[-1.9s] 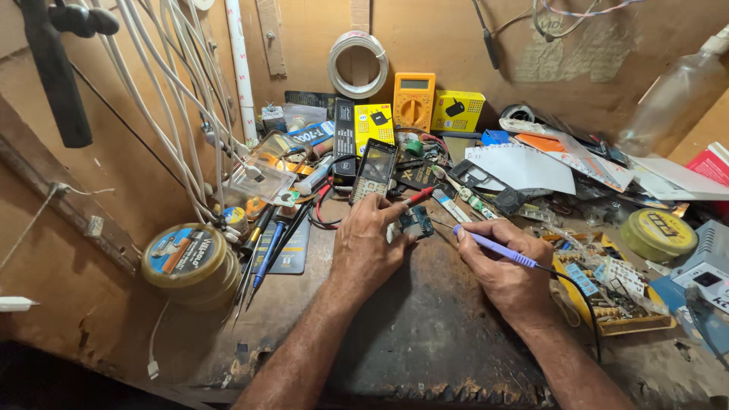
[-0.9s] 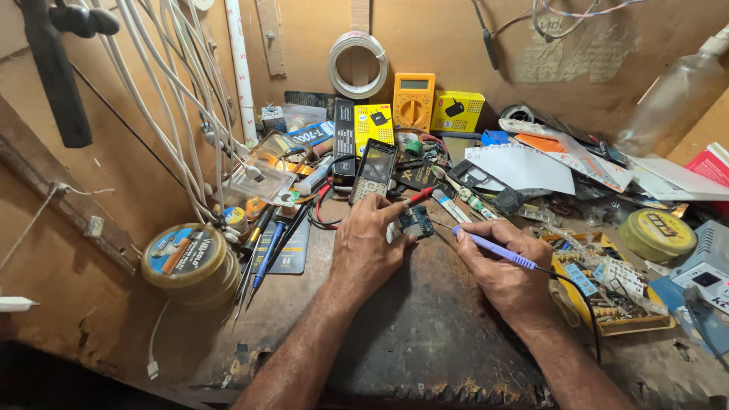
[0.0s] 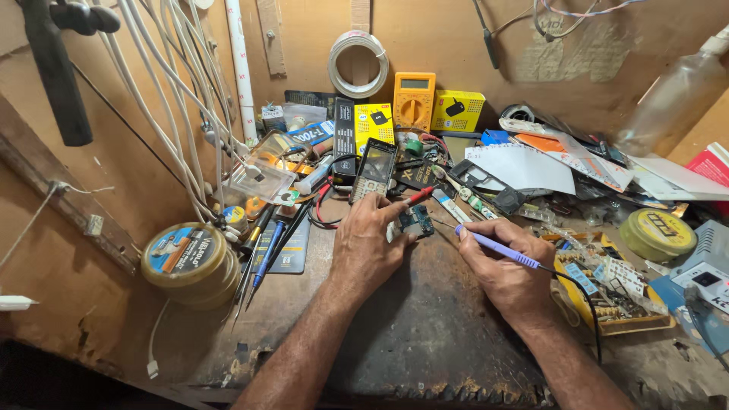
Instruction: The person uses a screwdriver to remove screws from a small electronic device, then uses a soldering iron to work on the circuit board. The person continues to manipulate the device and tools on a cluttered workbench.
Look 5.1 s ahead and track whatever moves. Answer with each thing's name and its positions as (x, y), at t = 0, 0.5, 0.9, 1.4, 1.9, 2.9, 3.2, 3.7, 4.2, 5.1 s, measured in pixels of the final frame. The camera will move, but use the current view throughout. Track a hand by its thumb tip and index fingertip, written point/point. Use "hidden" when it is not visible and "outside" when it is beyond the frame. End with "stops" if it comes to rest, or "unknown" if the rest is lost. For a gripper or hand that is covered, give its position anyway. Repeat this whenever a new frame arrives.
purple soldering iron: (492, 244) (489, 244) (489, 243) (488, 243) (488, 243) (491, 245) (491, 245) (491, 245) (501, 240) (514, 227)
phone circuit board: (409, 224) (409, 223) (409, 223) (409, 223) (408, 224) (408, 224) (409, 223) (410, 223) (407, 223) (411, 197)
left hand: (413, 239)/(406, 205) (413, 239)/(406, 204) (413, 239)/(404, 205) (413, 239)/(406, 205) (412, 240)/(405, 206) (413, 239)/(404, 206) (413, 239)/(405, 205) (413, 239)/(406, 204) (413, 238)/(404, 204) (405, 211)/(390, 177)
right hand: (462, 233)/(465, 227) (460, 233)/(464, 226) (460, 233)/(463, 226) (460, 233)/(463, 226) (459, 233)/(462, 226) (463, 232)/(468, 229) (462, 233)/(466, 229) (461, 232)/(466, 227) (472, 226)/(477, 220) (498, 209)/(501, 198)

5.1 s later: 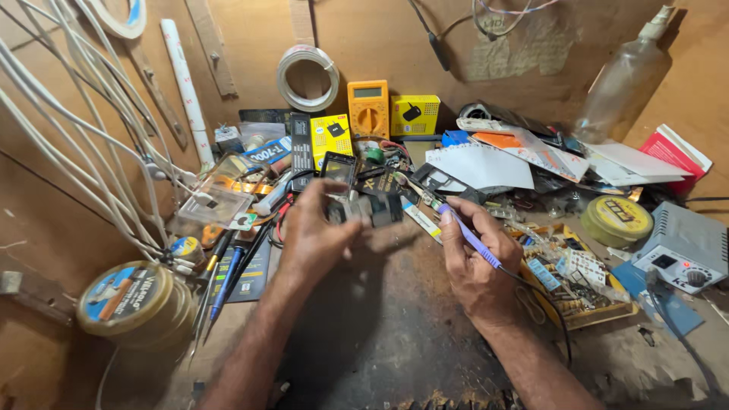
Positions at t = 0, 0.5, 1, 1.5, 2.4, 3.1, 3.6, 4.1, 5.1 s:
purple soldering iron: (465, 230) (460, 237) (455, 246) (456, 254) (448, 257) stops
left hand: (362, 224)/(344, 191) (359, 198)/(341, 171) (356, 198)/(332, 168) stops
right hand: (448, 213)/(450, 202) (430, 224)/(436, 218) (425, 241)/(424, 235) (425, 246)/(428, 241) (419, 248)/(422, 241) stops

